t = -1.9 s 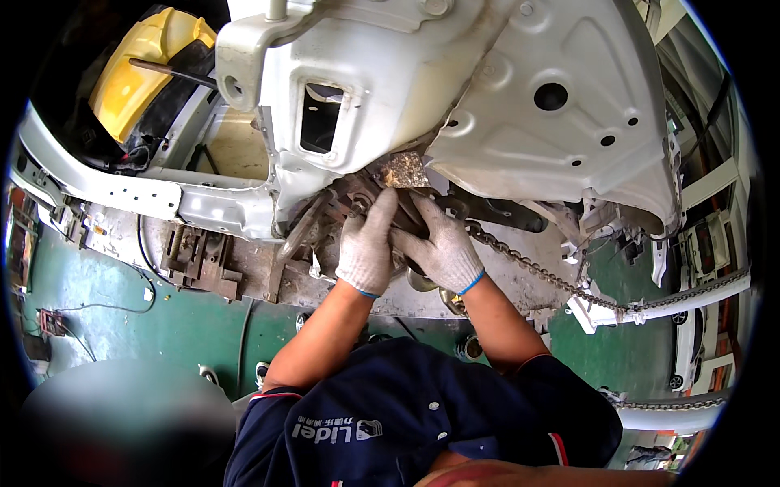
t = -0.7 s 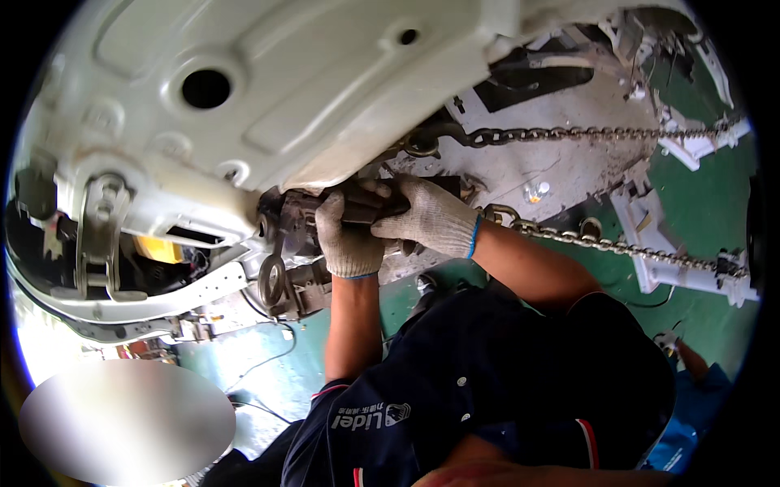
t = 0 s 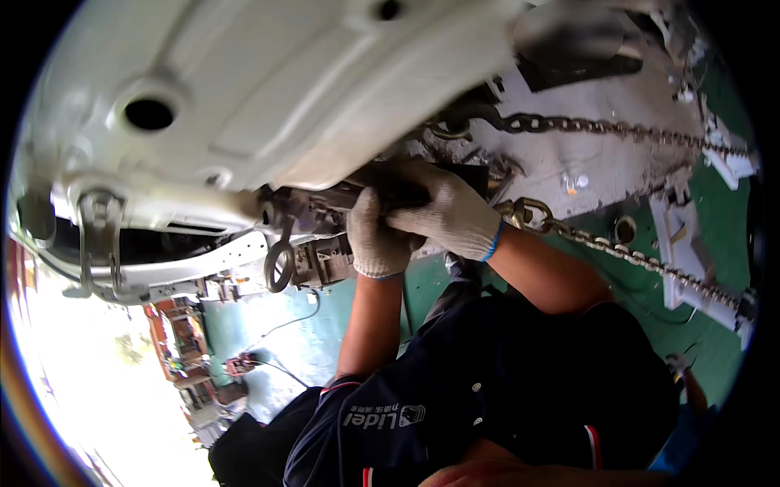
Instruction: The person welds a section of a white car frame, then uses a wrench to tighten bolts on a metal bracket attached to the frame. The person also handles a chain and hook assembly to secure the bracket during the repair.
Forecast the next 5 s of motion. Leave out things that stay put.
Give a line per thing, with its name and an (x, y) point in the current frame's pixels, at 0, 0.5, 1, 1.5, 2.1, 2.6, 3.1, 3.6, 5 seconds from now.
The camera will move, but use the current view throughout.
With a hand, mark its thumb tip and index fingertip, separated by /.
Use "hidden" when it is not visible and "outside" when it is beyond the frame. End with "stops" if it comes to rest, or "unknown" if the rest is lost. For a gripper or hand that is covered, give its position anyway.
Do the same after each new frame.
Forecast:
rusty steel pulling clamp with rings: (344, 201) (390, 162) (371, 133) (376, 131) (385, 128) (381, 166) (351, 188) (350, 186) (380, 202)
left hand: (361, 192)/(400, 170) (376, 180)/(400, 134) (356, 193)/(392, 138) (347, 201)/(371, 139) (364, 182)/(379, 135) (354, 199)/(397, 127) (353, 216)/(397, 142) (351, 198)/(344, 152) (422, 227)/(415, 167)
right hand: (391, 217)/(382, 171) (412, 189)/(411, 160) (450, 158)/(432, 119) (456, 165)/(467, 91) (445, 149)/(444, 126) (395, 211)/(411, 157) (397, 209)/(395, 174) (377, 223)/(380, 173) (437, 240)/(434, 191)

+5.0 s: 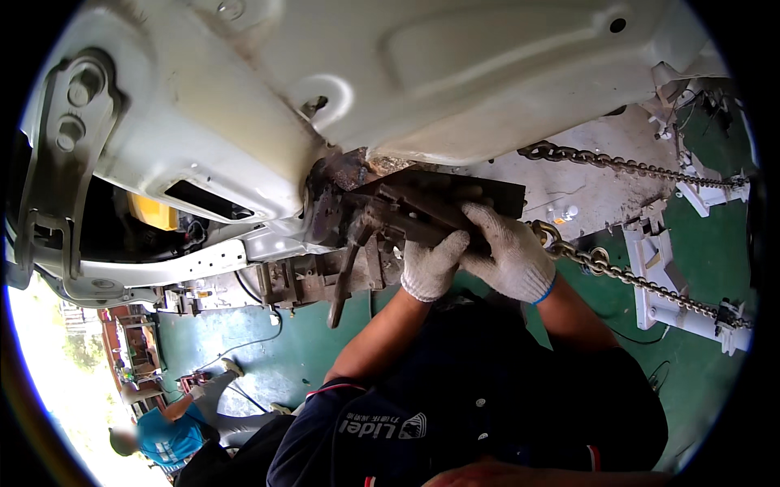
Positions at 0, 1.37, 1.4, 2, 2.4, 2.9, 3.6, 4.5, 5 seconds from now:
rusty steel pulling clamp with rings: (408, 213) (376, 210) (373, 209) (421, 217) (389, 205) (374, 202) (392, 170) (391, 178) (381, 191)
left hand: (466, 240)/(449, 179) (406, 211)/(426, 185) (405, 212)/(426, 188) (392, 213)/(405, 182) (404, 213)/(413, 192) (412, 205)/(414, 169) (444, 173)/(439, 152) (431, 176)/(421, 157) (419, 195)/(411, 171)
right hand: (461, 258)/(463, 207) (443, 234)/(435, 186) (443, 234)/(436, 188) (435, 231)/(434, 191) (431, 234)/(431, 188) (434, 227)/(432, 185) (457, 184)/(448, 146) (452, 209)/(436, 163) (446, 228)/(434, 176)

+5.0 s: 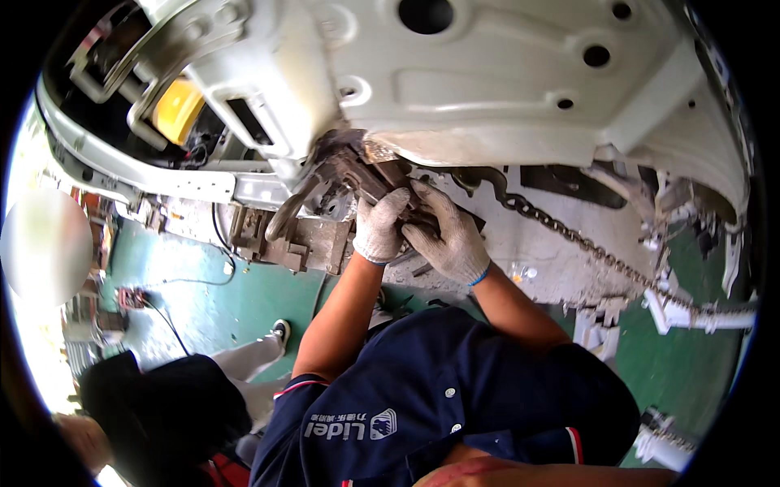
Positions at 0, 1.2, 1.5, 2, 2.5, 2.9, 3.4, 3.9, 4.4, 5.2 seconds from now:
rusty steel pulling clamp with rings: (369, 179) (368, 186) (361, 182) (371, 186) (390, 181) (390, 172) (384, 173) (363, 178) (350, 183) (370, 169)
left hand: (398, 194)/(400, 174) (381, 189)/(404, 165) (384, 189)/(412, 177) (401, 190)/(416, 188) (411, 190)/(424, 186) (413, 175)/(423, 170) (403, 173)/(415, 168) (389, 174)/(406, 187) (376, 178)/(401, 181) (365, 189)/(396, 169)
right hand: (408, 229)/(416, 184) (406, 221)/(412, 187) (402, 242)/(416, 192) (411, 237)/(422, 199) (425, 233)/(431, 199) (420, 215)/(428, 177) (424, 220)/(425, 179) (409, 238)/(415, 180) (404, 231)/(411, 175) (385, 229)/(399, 180)

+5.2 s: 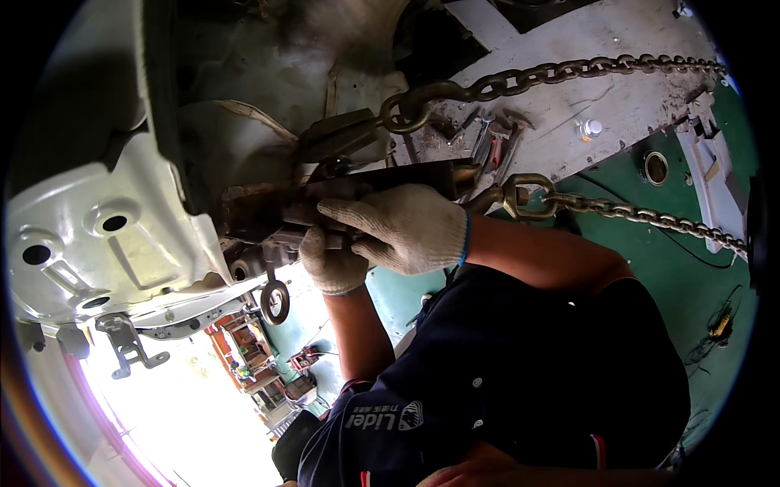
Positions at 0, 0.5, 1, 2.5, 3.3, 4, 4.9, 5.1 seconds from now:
rusty steel pulling clamp with rings: (299, 219) (302, 235) (301, 254) (339, 197) (347, 187) (346, 186) (397, 212) (359, 184)
left hand: (308, 240)/(329, 185) (320, 235)/(345, 186) (364, 226)/(362, 182) (367, 227)/(370, 187) (468, 227)/(472, 230) (509, 233)/(511, 235) (454, 268)/(459, 272) (432, 256)/(436, 262)
right hand: (363, 246)/(328, 204) (366, 243)/(329, 200) (376, 251)/(336, 204) (347, 229)/(328, 171) (357, 213)/(347, 171) (345, 210)/(344, 162) (394, 211)/(377, 173) (377, 210)/(363, 155)

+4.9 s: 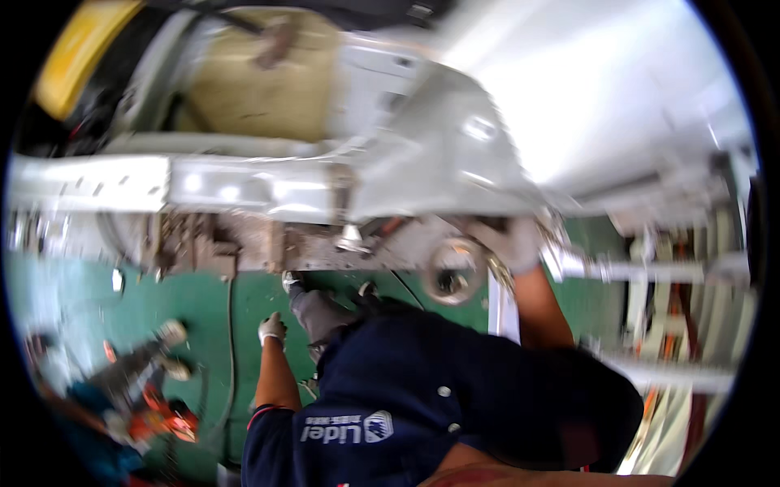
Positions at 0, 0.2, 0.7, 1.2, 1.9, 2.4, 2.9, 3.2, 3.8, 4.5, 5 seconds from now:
rusty steel pulling clamp with rings: (469, 231) (450, 190) (438, 161) (439, 171) (470, 170) (477, 145) (474, 149) (492, 132) hidden hidden hidden
silver combination wrench: (308, 392) (308, 392) (308, 392) (308, 392) (308, 392) (308, 392) (308, 392) (308, 392) (308, 392) (309, 379) (312, 351)
left hand: (275, 311)/(277, 317) (254, 289)/(254, 297) (264, 232)/(262, 235) (255, 329)/(253, 324) (325, 371)/(327, 372) (397, 352)/(402, 351) (396, 349)/(402, 347) (351, 347)/(353, 346) (317, 374)/(321, 380) (305, 358)/(309, 365) (313, 336)/(314, 334)
right hand: (468, 229)/(473, 195) (451, 220)/(472, 175) (432, 211)/(438, 167) (428, 216)/(432, 169) (466, 188)/(468, 157) (473, 165)/(467, 147) (474, 165)/(462, 146) (492, 149)/(480, 136) (421, 165)/(422, 155) (387, 185)/(393, 174) (390, 179)/(392, 166)

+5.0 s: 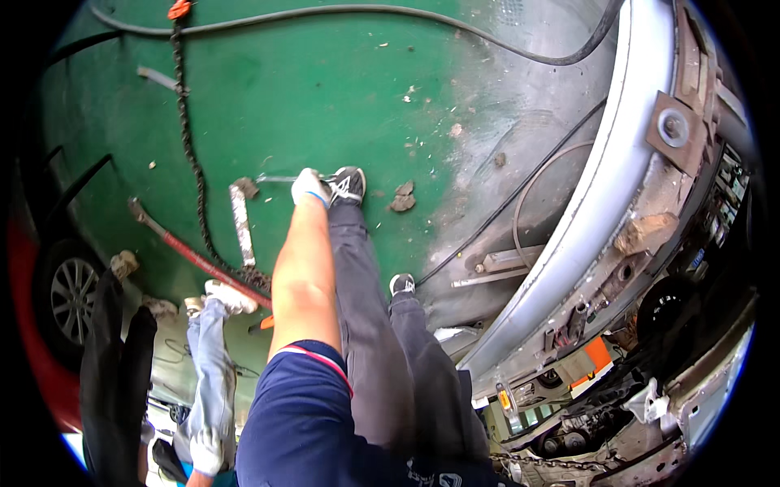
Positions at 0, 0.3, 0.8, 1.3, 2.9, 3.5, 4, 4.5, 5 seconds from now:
silver combination wrench: (288, 179) (289, 228) outside hidden hidden hidden hidden hidden hidden
left hand: (312, 171)/(315, 172) (322, 229)/(324, 231) (445, 453)/(444, 450) unknown
right hand: (646, 379)/(645, 366) (668, 396)/(669, 381) (649, 475)/(657, 455) (667, 465)/(670, 438) outside/(653, 466) unknown

